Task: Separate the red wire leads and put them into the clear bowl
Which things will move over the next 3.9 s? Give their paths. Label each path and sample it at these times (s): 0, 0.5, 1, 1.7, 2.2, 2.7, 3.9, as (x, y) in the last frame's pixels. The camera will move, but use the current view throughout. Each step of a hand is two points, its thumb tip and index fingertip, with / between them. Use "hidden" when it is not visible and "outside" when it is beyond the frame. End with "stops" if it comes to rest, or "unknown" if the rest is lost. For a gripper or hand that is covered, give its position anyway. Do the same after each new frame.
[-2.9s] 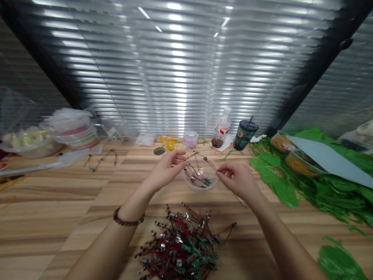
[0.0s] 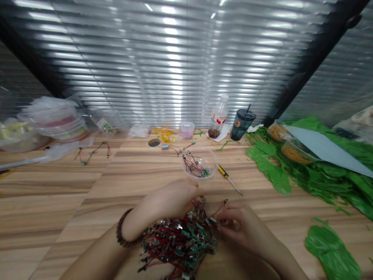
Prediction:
red wire lead with silver charms: (211, 218) (208, 204) (209, 219) (209, 215) (209, 216) (209, 210) (213, 206)
right hand: (219, 228)/(212, 230) (214, 202)/(213, 203) (217, 230)/(213, 234) (214, 221)/(216, 210) (208, 227)/(216, 232) (211, 210)/(210, 207) (215, 212)/(206, 207)

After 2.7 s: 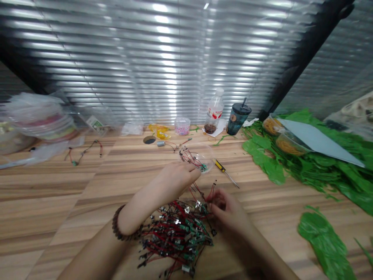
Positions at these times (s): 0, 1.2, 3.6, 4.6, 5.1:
clear plastic bowl: (200, 162) (200, 162) (202, 171) stops
left hand: (190, 181)/(191, 180) (208, 192)/(210, 193) (195, 181)/(195, 183) (190, 197)/(192, 201) (184, 211)/(194, 206)
right hand: (209, 204)/(208, 201) (212, 205)/(203, 201) (213, 171)/(212, 173) (208, 212)/(202, 212) (208, 211)/(208, 217)

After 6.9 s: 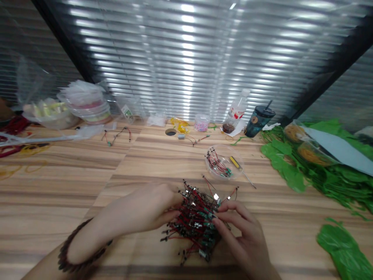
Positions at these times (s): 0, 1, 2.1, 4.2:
red wire lead with green bead: (209, 213) (217, 178) (221, 164) hidden
left hand: (181, 212)/(176, 216) (188, 182)/(189, 166) (183, 198)/(186, 193) (186, 217)/(185, 222)
right hand: (217, 220)/(213, 220) (236, 193)/(234, 190) (229, 171)/(228, 168) (224, 239)/(218, 235)

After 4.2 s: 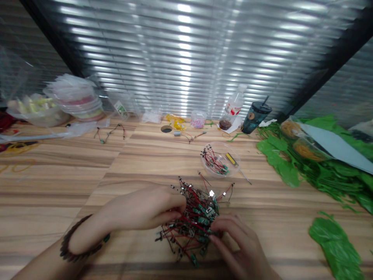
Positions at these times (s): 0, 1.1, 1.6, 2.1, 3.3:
pile of red wire leads: (192, 220) (190, 219) (192, 220) (191, 219) (193, 209)
red wire lead with green bead: hidden (205, 215) (214, 205) (212, 203) (219, 159)
left hand: (180, 214)/(180, 219) (187, 195)/(189, 193) (189, 205)/(191, 173) (188, 202)/(193, 182) (211, 151)/(211, 154)
right hand: (219, 235)/(213, 231) (216, 225)/(212, 219) (229, 216)/(228, 210) (228, 213)/(226, 212) (233, 167)/(229, 166)

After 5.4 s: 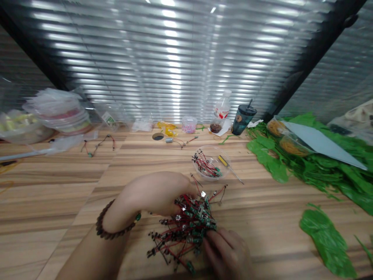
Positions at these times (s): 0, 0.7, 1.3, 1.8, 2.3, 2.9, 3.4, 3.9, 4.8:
red wire lead with green bead: hidden (208, 225) (209, 164) (209, 162) (211, 164) hidden hidden hidden hidden
left hand: (182, 209)/(196, 205) (189, 213)/(190, 215) (201, 156)/(207, 158) (200, 153)/(202, 155) (205, 155)/(206, 156) (203, 159)/(202, 157) (208, 171)/(211, 161) (206, 195)/(204, 190) unknown
right hand: (212, 237)/(208, 239) (222, 238)/(218, 239) (226, 167)/(225, 168) (231, 167)/(229, 168) (233, 167)/(231, 168) (217, 203)/(216, 203) (202, 216)/(197, 216) (197, 235)/(190, 234) (196, 208)/(192, 207)

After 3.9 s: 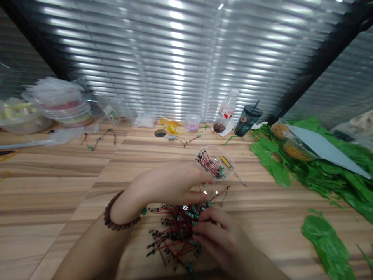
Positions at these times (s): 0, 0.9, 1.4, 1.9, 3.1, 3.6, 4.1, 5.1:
pile of red wire leads: (180, 228) hidden hidden (185, 228) (183, 219) stops
red wire lead with green bead: hidden (189, 206) (190, 209) (219, 192) (212, 164) hidden hidden hidden
right hand: (200, 237)/(193, 236) (199, 209)/(196, 209) (200, 210)/(199, 211) (243, 198)/(245, 193) (222, 166)/(220, 162) (199, 225)/(198, 224) (205, 227)/(201, 229) (210, 247)/(203, 244)

